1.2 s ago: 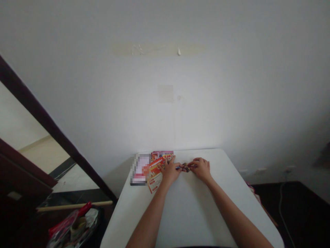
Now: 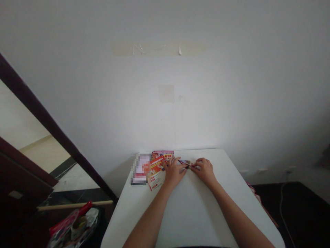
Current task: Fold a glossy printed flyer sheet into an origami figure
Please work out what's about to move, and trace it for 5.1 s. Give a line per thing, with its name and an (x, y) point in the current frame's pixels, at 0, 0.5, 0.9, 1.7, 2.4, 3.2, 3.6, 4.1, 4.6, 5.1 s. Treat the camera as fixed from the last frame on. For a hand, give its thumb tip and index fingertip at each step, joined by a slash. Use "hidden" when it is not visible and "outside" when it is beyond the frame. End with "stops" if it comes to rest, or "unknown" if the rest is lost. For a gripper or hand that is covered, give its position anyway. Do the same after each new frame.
right hand: (192, 168)/(193, 166) (190, 170)/(188, 168) (192, 168)/(187, 164) (191, 170)/(187, 166) (191, 170)/(186, 165) (189, 169)/(186, 168) (189, 166)/(188, 167) stops

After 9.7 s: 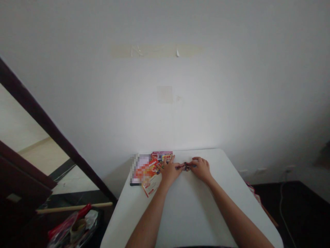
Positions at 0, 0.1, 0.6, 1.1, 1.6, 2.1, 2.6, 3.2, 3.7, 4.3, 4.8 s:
left hand: (183, 168)/(182, 166) (184, 168)/(182, 165) (185, 167)/(183, 166) (184, 169)/(183, 166) (183, 168)/(183, 166) (182, 168)/(182, 165) (182, 168)/(182, 165) (182, 168)/(181, 162) (182, 168)/(182, 164) (181, 164)/(181, 157) (182, 166)/(183, 162)

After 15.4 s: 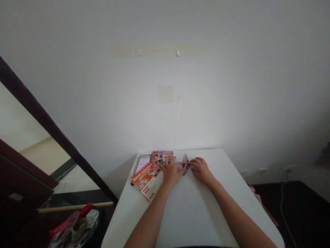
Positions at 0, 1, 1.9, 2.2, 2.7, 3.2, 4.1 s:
right hand: (193, 169)/(187, 163) (191, 170)/(186, 168) (189, 169)/(187, 168) (188, 169)/(187, 168) (188, 166)/(189, 167) stops

